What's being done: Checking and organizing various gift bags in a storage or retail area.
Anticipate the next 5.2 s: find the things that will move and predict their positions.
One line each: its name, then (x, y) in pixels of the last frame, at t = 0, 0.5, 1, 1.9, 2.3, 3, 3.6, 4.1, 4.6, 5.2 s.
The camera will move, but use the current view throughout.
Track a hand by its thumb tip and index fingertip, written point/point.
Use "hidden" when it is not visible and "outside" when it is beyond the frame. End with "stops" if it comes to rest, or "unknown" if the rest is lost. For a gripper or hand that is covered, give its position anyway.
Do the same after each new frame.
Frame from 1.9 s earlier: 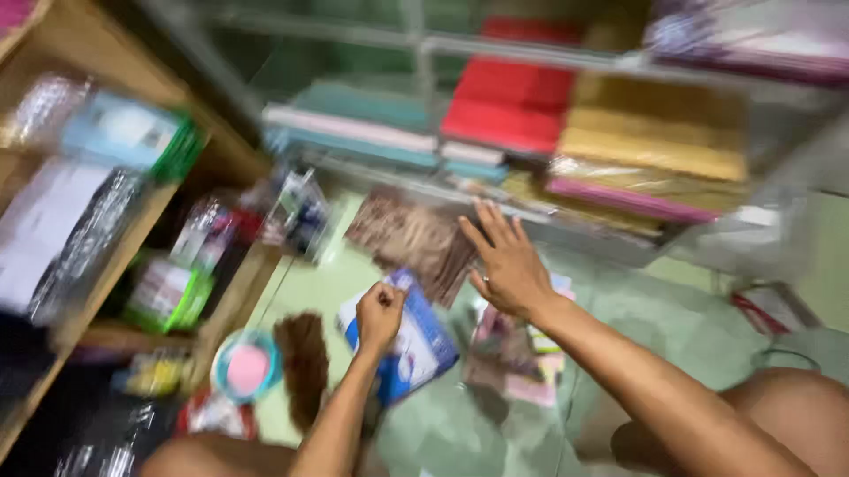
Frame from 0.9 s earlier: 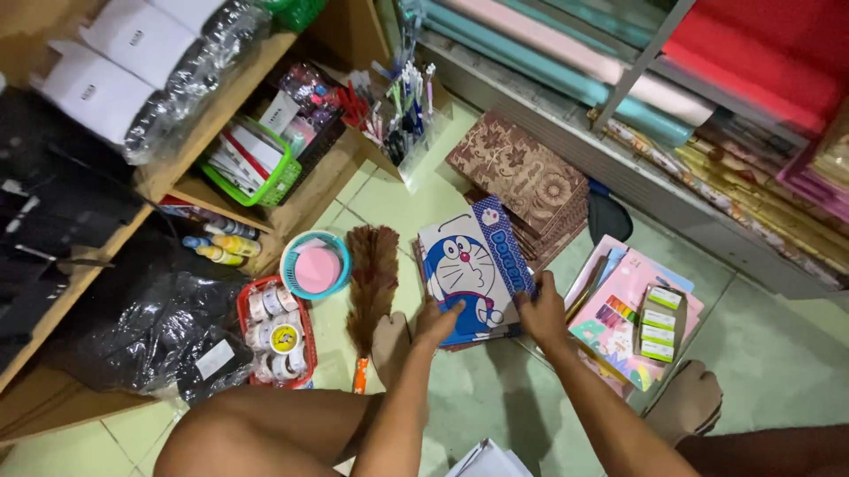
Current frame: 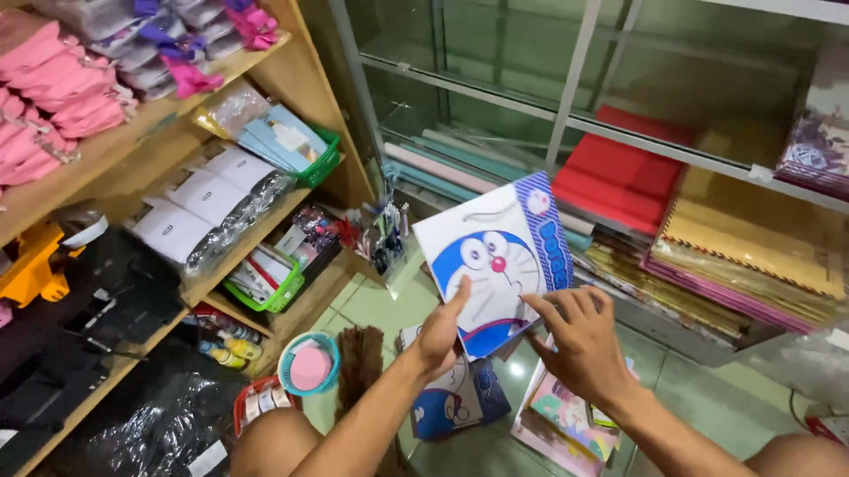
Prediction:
blue and white Doraemon gift bag: (495, 265) (486, 264) (535, 295) (533, 303) (532, 280) (529, 287) (528, 296) (534, 292) (584, 244) (563, 271)
left hand: (465, 279)/(495, 279) (459, 266)/(487, 266) (523, 315)/(532, 292) (521, 326)/(526, 305) (514, 302)/(492, 263) (537, 327)/(529, 286) (534, 330)/(518, 284) (556, 360)/(553, 319) (537, 333)/(528, 328) (491, 289)/(496, 274)
right hand: (532, 337)/(525, 297) (540, 321)/(539, 290) (549, 312)/(533, 281) (540, 311)/(541, 282) (576, 293)/(568, 275) (543, 315)/(539, 285) (541, 318)/(541, 279) (557, 308)/(559, 283) (628, 273)/(617, 260) (631, 275)/(622, 256)

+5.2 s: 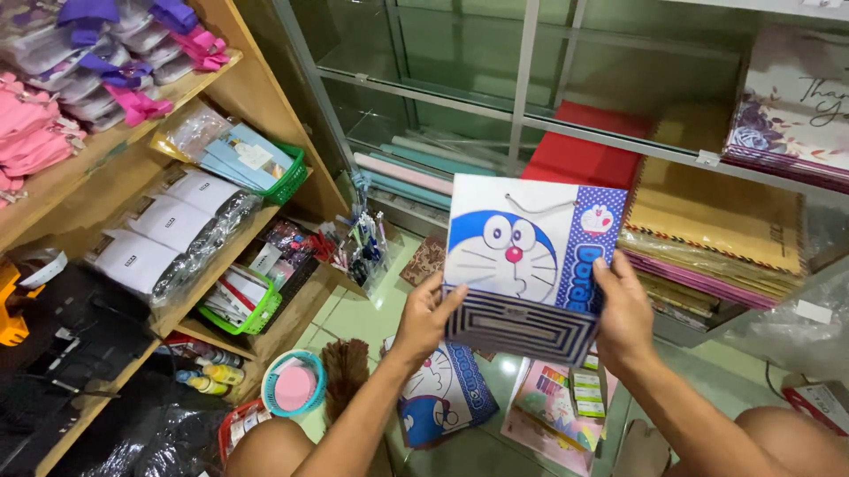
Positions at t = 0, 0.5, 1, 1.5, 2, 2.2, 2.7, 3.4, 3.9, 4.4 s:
blue and white Doraemon gift bag: (531, 265) (497, 267) (488, 268) (487, 275) (498, 274) (489, 270) (517, 289) (514, 310) (506, 301) (512, 305)
left hand: (463, 289)/(468, 273) (488, 309)/(496, 289) (499, 314)/(488, 277) (491, 309)/(488, 281) (433, 280)/(434, 257) (441, 290)/(441, 263) (515, 339)/(510, 306) (503, 326)/(505, 297) (444, 297)/(449, 277) (511, 322)/(513, 301)
right hand: (597, 264)/(587, 245) (494, 335)/(504, 288) (498, 341)/(496, 286) (529, 319)/(510, 284) (578, 292)/(551, 271) (575, 276)/(582, 256) (537, 310)/(512, 289) (515, 328)/(510, 302) (558, 304)/(565, 267) (516, 326)/(517, 288)

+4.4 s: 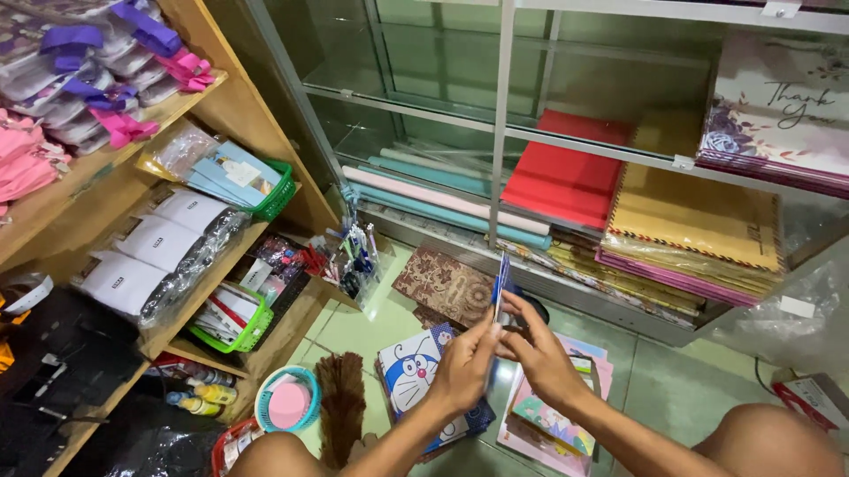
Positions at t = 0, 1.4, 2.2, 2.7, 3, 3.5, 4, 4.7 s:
blue and white Doraemon gift bag: (497, 311) (516, 254) (711, 128) (757, 124) (764, 130) (764, 107) stops
blue and white Doraemon gift bag: (430, 387) (430, 387) (430, 387) (430, 387) (430, 387) (430, 387) (437, 378) (439, 372)
left hand: (499, 329)/(501, 307) (465, 311)/(459, 288) (665, 140)/(658, 90) (730, 154)/(707, 97) (733, 154)/(698, 91) (661, 208)/(639, 152) (410, 388)/(395, 378) (426, 396)/(409, 384)
right hand: (504, 333)/(504, 295) (584, 261)/(578, 251) (779, 173)/outside (725, 186)/(762, 144) (730, 197)/(769, 154) (692, 211)/(726, 160) (481, 383)/(473, 357) (469, 370)/(472, 348)

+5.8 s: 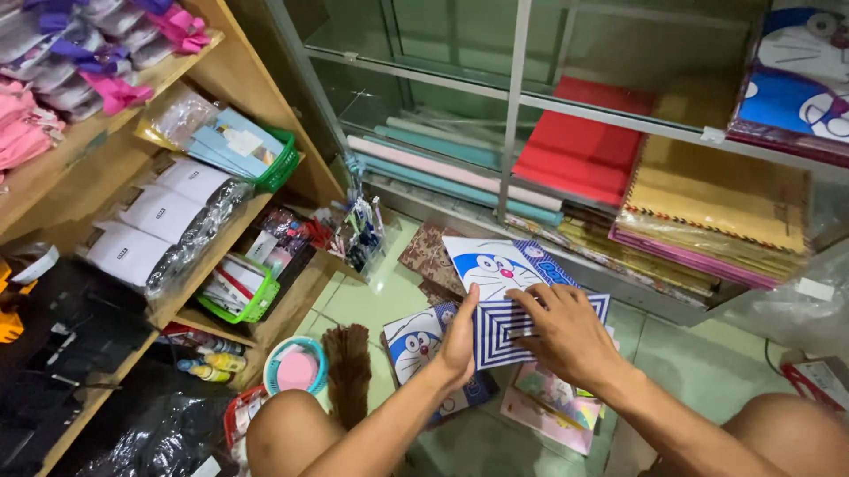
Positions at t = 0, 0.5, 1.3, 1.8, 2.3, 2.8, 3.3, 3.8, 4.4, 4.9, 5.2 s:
blue and white Doraemon gift bag: (517, 294) (472, 249) (503, 285) (515, 281) (519, 277) (528, 257) (519, 285) stops
left hand: (473, 291)/(508, 293) (424, 264)/(454, 267) (480, 295)/(506, 291) (523, 332)/(502, 273) (496, 304)/(511, 304) (459, 275)/(447, 283) (489, 301)/(503, 292) (501, 306)/(507, 281) (511, 319)/(511, 279) (479, 306)/(500, 293) (477, 299)/(499, 288)
right hand: (520, 343)/(504, 289) (514, 332)/(482, 300) (508, 313)/(509, 275) (524, 299)/(505, 284) (541, 288)/(519, 302) (569, 275)/(560, 274) (513, 317)/(521, 271) (511, 317)/(515, 276) (519, 317)/(517, 277) (531, 310)/(517, 278) (531, 309)/(520, 274)

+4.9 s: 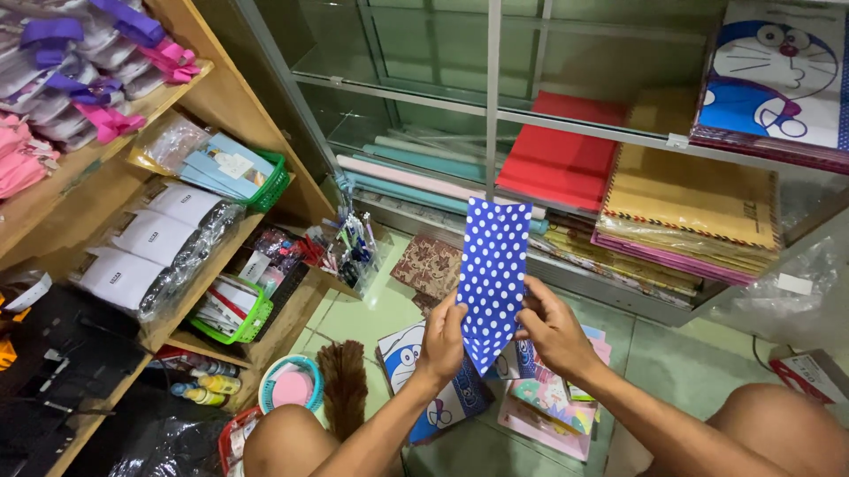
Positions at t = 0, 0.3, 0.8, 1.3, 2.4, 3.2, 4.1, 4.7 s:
blue and white Doraemon gift bag: (494, 281) (496, 282) (508, 267) (508, 255) (471, 285) (691, 140) (815, 76) (760, 88)
left hand: (468, 307)/(487, 294) (464, 300)/(485, 289) (482, 295)/(464, 303) (443, 301)/(454, 288) (436, 284)/(484, 278) (597, 201)/(579, 147) (700, 137)/(688, 92) (553, 242)/(536, 241)
right hand: (518, 309)/(503, 279) (517, 308)/(506, 275) (531, 289)/(522, 294) (552, 273)/(547, 269) (495, 324)/(504, 270) (755, 199)/(797, 157) (759, 155)/(776, 131) (612, 241)/(606, 218)

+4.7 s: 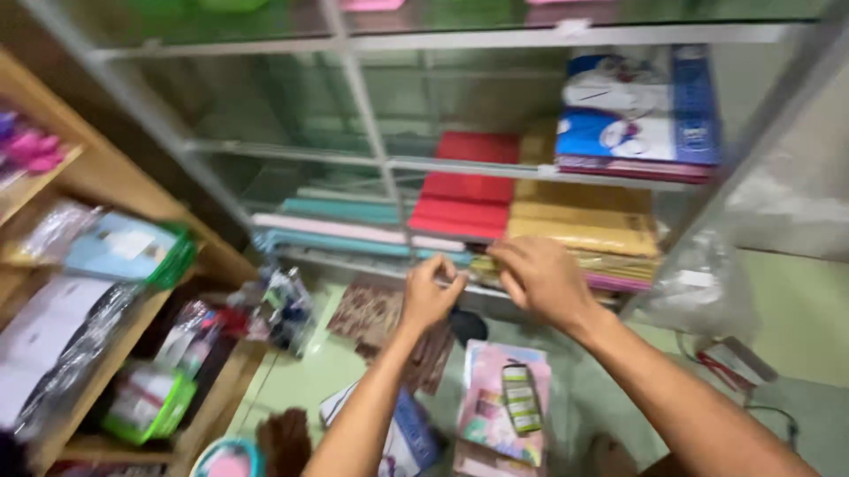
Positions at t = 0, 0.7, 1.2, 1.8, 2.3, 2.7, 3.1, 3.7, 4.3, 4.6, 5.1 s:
blue and white Doraemon gift bag: (387, 431) (384, 402) (379, 405) (354, 324) (349, 329) (337, 332) (399, 349) (439, 373) (543, 439) (546, 422) (566, 417)
left hand: (464, 274)/(448, 276) (393, 442)/(370, 435) (386, 428)/(374, 432) (351, 348)/(371, 339) (313, 337)/(351, 325) (308, 340)/(338, 325) (389, 405)/(411, 359) (461, 389)/(437, 335) (517, 414)/(526, 376) (516, 387)/(497, 338) (530, 392)/(527, 374)
right hand: (504, 272)/(495, 251) (425, 415)/(438, 391) (420, 391)/(424, 379) (378, 424)/(352, 385) (404, 405)/(368, 381) (400, 397)/(373, 374) (468, 312)/(426, 319) (460, 390)/(460, 350) (566, 430)/(567, 402) (572, 418)/(576, 399) (589, 408)/(584, 381)

